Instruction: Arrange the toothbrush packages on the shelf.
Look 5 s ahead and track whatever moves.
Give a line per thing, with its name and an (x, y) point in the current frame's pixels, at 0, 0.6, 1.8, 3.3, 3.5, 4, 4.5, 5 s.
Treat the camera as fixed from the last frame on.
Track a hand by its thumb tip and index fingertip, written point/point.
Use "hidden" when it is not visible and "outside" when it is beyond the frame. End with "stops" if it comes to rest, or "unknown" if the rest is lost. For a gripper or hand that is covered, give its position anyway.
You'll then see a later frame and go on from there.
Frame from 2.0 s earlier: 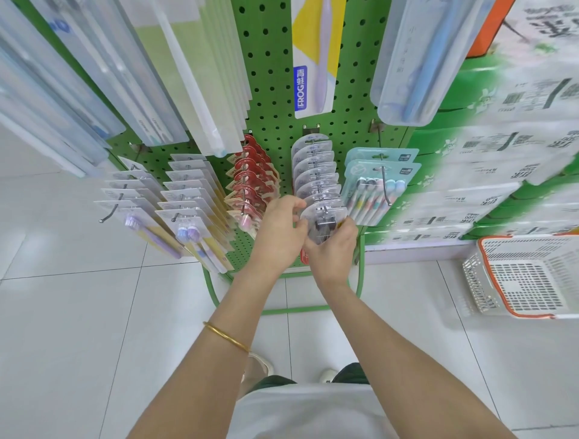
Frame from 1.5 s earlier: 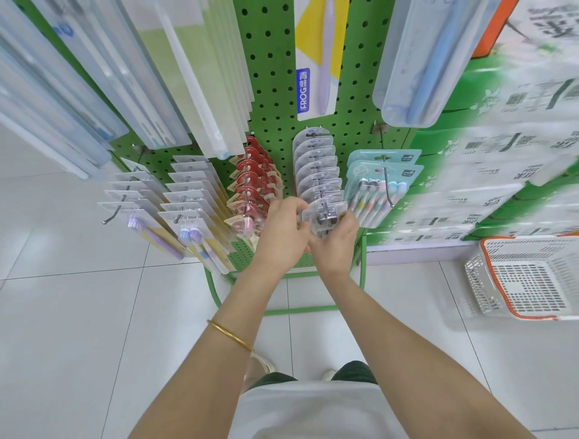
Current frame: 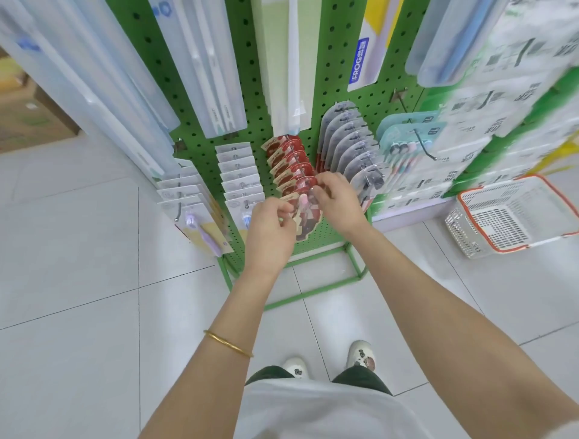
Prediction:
red and yellow toothbrush package: (306, 214) (323, 250) (402, 228) (365, 271) (360, 267) (342, 258) (317, 224) (311, 207)
left hand: (283, 214)/(293, 206) (294, 219)/(291, 210) (421, 270)/(385, 206) (344, 199)/(340, 192) (334, 198)/(338, 195) (308, 209)/(312, 188) (288, 198)/(295, 183) (297, 196)/(297, 173)
right hand: (316, 186)/(310, 186) (337, 190)/(334, 198) (427, 186)/(419, 204) (369, 244)/(381, 229) (370, 242)/(371, 242) (321, 256)/(326, 226) (288, 226)/(327, 196) (296, 223)/(324, 191)

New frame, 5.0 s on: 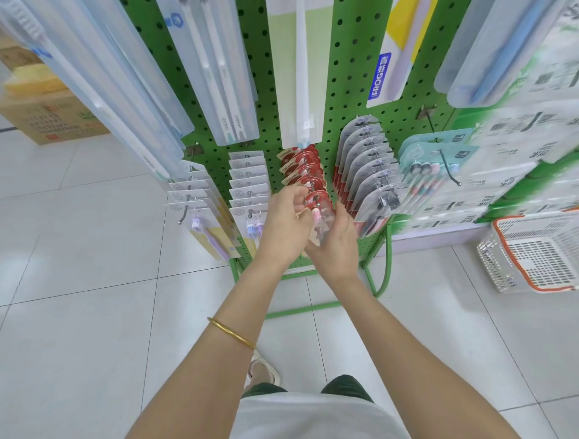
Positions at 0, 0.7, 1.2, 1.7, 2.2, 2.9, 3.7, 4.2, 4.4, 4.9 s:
red and yellow toothbrush package: hidden (312, 185) (340, 230) (412, 304) (460, 360) (476, 330) (443, 305) (432, 329) (426, 350) (395, 351)
left hand: (303, 210)/(306, 186) (298, 211)/(301, 187) (305, 212)/(298, 187) (379, 237)/(367, 217) (410, 226)/(400, 235) (436, 307)/(407, 241) (399, 329)/(411, 300) (394, 261)/(392, 252) (383, 228)/(375, 214) (351, 225)/(364, 228)
right hand: (302, 237)/(335, 207) (316, 178)/(315, 175) (340, 188)/(340, 186) (402, 222)/(396, 225) (437, 263)/(423, 279) (455, 238)/(451, 252) (429, 257)/(443, 248) (414, 269)/(413, 254) (400, 279)/(395, 266) (379, 302)/(357, 273)

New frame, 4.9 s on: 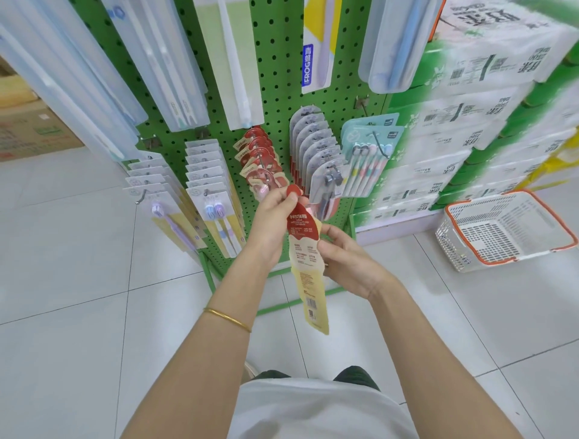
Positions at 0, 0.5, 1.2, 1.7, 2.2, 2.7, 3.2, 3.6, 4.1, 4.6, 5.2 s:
red and yellow toothbrush package: (307, 258) (284, 235) (268, 202) stops
red and yellow toothbrush package: hidden hidden hidden hidden hidden (257, 152) (290, 187) (319, 220) (350, 261) (355, 247) (396, 228)
left hand: (294, 193)/(304, 194) (248, 190)/(254, 184) (245, 188)/(251, 174) (252, 187)/(254, 172) (250, 188)/(252, 171) (248, 188)/(251, 171) (249, 190)/(251, 172) (285, 200)/(287, 187) (343, 200)/(342, 216) (359, 226)/(331, 189) (379, 289)/(381, 214)
right hand: (314, 248)/(304, 236) (266, 224)/(286, 204) (247, 213)/(291, 198) (253, 212)/(287, 191) (281, 150)/(273, 142) (265, 150)/(261, 149) (291, 154)/(287, 157) (336, 170)/(331, 170) (384, 206)/(376, 211) (369, 223)/(366, 229) (413, 214)/(407, 217)

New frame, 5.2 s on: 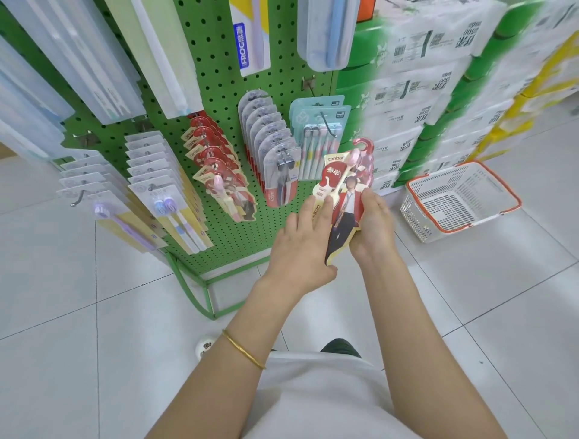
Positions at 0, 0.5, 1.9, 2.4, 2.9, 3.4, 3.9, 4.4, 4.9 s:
red and yellow toothbrush package: (344, 204) (312, 198) (249, 242) (240, 216) (223, 195) (223, 184) stops
red and yellow toothbrush package: hidden hidden hidden hidden hidden hidden hidden (203, 132) (239, 158)
left hand: (335, 265)/(329, 192) (313, 243)/(316, 213) (218, 190)/(228, 186) (191, 187)/(195, 167) (195, 187)/(200, 164) (200, 177)/(199, 155) (207, 180)/(202, 153) (206, 175)/(200, 148) (208, 176)/(200, 145)
right hand: (361, 190)/(354, 192) (338, 197)/(344, 192) (244, 223)/(228, 228) (218, 220)/(247, 195) (207, 211)/(243, 194) (218, 207)/(242, 188) (228, 126)/(221, 118) (211, 125)/(210, 133) (236, 130)/(236, 139)

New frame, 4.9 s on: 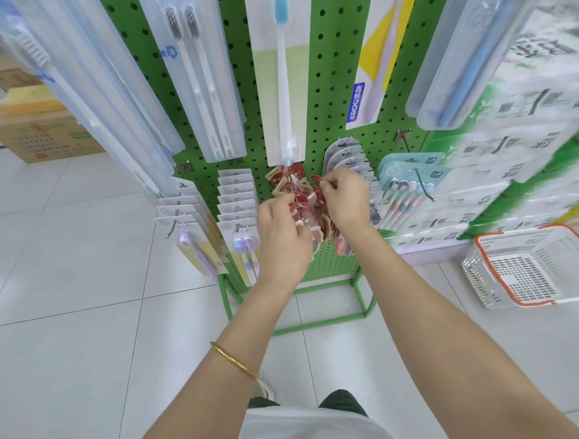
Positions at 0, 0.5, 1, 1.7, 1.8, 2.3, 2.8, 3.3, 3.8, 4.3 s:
red and yellow toothbrush package: (324, 206) (365, 246) (395, 303) (421, 280) (420, 275) (407, 274) (380, 298) (329, 311) (322, 273) (301, 242)
left hand: (297, 227)/(293, 194) (344, 228)/(337, 200) (409, 247)/(411, 266) (438, 355)/(419, 275) (409, 342)/(416, 270) (416, 297)/(417, 300) (384, 235)/(380, 227) (314, 238)/(326, 244) (287, 229)/(289, 221) (289, 230)/(282, 208)
right hand: (326, 179)/(323, 187) (392, 201)/(384, 204) (451, 245)/(442, 247) (450, 268)/(435, 269) (450, 264)/(425, 261) (431, 277)/(431, 273) (401, 302)/(392, 293) (334, 301)/(299, 289) (295, 267)/(319, 246) (281, 250)/(312, 239)

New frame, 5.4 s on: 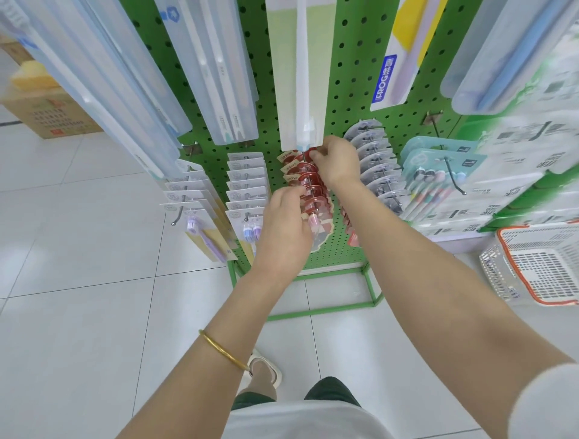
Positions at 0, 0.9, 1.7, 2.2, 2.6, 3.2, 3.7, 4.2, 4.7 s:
red and yellow toothbrush package: (306, 160) (345, 200) (436, 324) (440, 319) (495, 302) (462, 280) (439, 309) (382, 301) (333, 266)
left hand: (292, 218)/(299, 183) (307, 232)/(315, 195) (457, 266)/(431, 262) (459, 294)/(415, 243) (492, 381)/(475, 292) (448, 334)/(457, 315) (448, 224)/(447, 217) (377, 225)/(396, 227) (300, 210)/(302, 197)
right hand: (316, 149)/(315, 146) (352, 173)/(352, 179) (494, 255)/(495, 255) (468, 290)/(460, 303) (526, 282)/(515, 288) (479, 278)/(478, 271) (457, 304)/(467, 305) (374, 304)/(358, 267) (311, 264)/(338, 244)

